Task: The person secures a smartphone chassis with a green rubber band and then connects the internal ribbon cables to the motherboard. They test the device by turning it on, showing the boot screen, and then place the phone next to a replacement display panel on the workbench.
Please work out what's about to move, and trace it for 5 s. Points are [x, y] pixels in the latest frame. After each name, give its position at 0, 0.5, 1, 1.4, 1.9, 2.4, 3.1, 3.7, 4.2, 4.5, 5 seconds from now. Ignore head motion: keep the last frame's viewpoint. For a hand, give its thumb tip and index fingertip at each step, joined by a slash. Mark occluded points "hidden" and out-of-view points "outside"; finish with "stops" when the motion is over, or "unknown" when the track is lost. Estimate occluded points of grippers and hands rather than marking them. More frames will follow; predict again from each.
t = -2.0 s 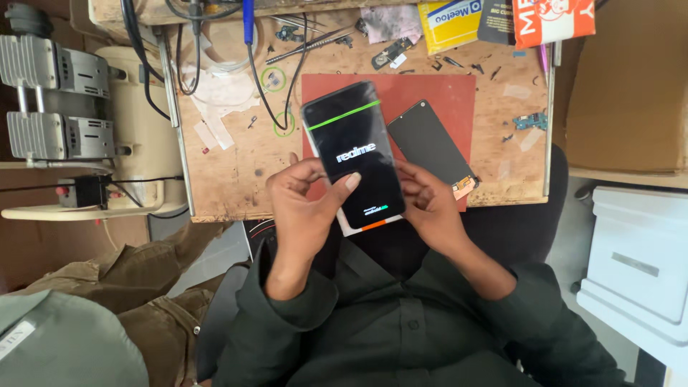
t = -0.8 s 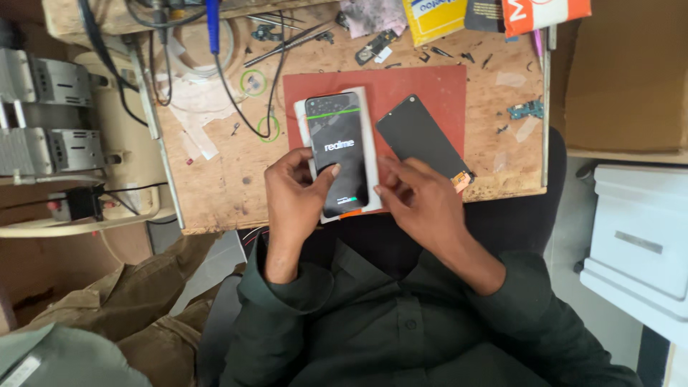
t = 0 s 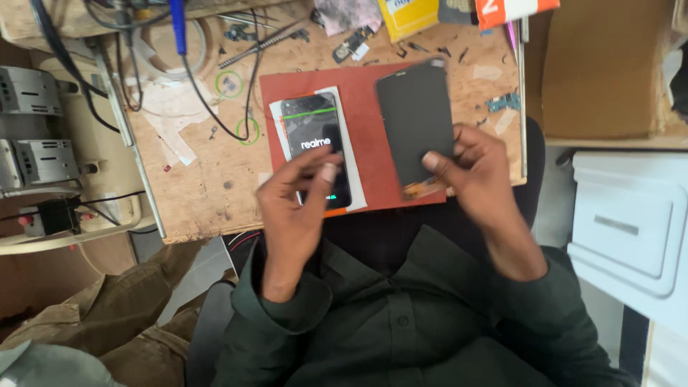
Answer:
black replacement display panel with orange flex cable: [417, 128] [391, 154] [391, 162] [394, 158] [365, 168] [353, 192] [350, 184] [358, 175] [348, 175] [334, 179] [324, 185]
left hand: [328, 168]/[326, 146] [322, 162]/[334, 149] [328, 171]/[339, 164] [337, 185]/[346, 181] [344, 194]/[344, 190] [335, 206]/[331, 204] [334, 201]/[326, 201] [297, 188]/[309, 173] [286, 183]/[297, 173] [273, 181]/[288, 176] [324, 194]/[321, 189]
right hand: [420, 162]/[422, 142] [393, 203]/[388, 167] [395, 210]/[395, 180] [398, 206]/[398, 176] [384, 218]/[382, 191] [407, 169]/[402, 165] [402, 187]/[393, 173] [399, 185]/[394, 169] [389, 189]/[385, 173] [379, 195]/[372, 178] [384, 192]/[376, 177]

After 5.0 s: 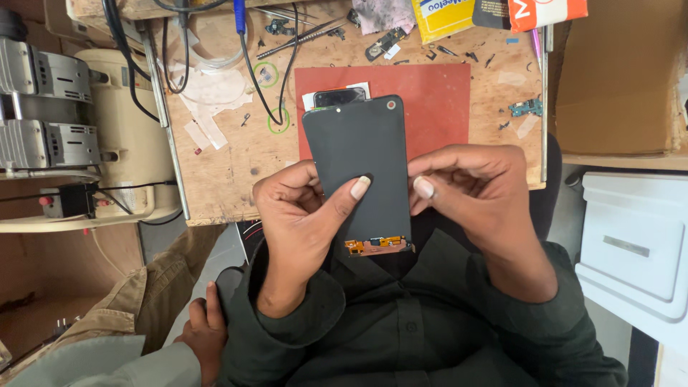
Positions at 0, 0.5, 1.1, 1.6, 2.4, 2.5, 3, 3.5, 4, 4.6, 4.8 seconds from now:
black replacement display panel with orange flex cable: [362, 174] [363, 177] [366, 179] [378, 190] [418, 179] [436, 158] [432, 131] stops
left hand: [360, 184]/[358, 179] [360, 186]/[357, 180] [362, 188]/[358, 179] [371, 197]/[370, 184] [380, 199]/[369, 156] [371, 198]/[354, 150] [338, 190]/[325, 150] [356, 220]/[316, 154] [346, 217]/[313, 149] stops
right hand: [418, 186]/[411, 171] [417, 185]/[412, 180] [415, 189]/[410, 186] [428, 163]/[424, 158] [433, 197]/[430, 182] [446, 175]/[445, 163] [510, 113]/[547, 65] [443, 183]/[453, 165] [448, 185]/[453, 174] stops

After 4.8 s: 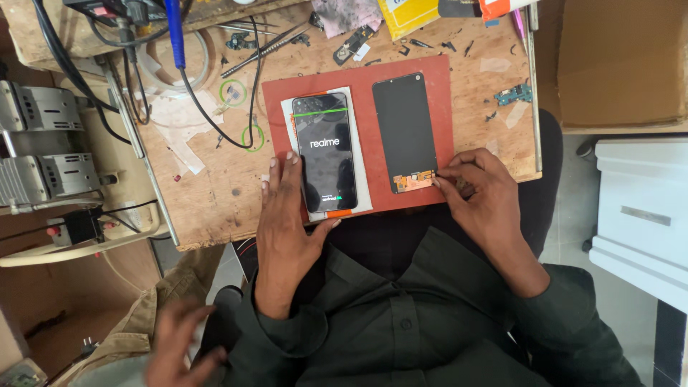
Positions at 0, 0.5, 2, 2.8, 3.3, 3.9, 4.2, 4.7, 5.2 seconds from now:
left hand: [335, 222]/[294, 158] [406, 293]/[409, 243] [358, 241]/[349, 237] [405, 251]/[389, 193] [408, 270]/[406, 250] [395, 255]/[393, 238] [345, 229]/[307, 190] [328, 225]/[304, 187] [325, 223]/[310, 189]
right hand: [438, 181]/[443, 170] [438, 185]/[444, 172] [408, 226]/[403, 193] [416, 213]/[416, 172] [416, 212]/[423, 165] [417, 211]/[424, 163] [417, 211]/[424, 163] [368, 218]/[371, 180] [362, 211]/[365, 172]

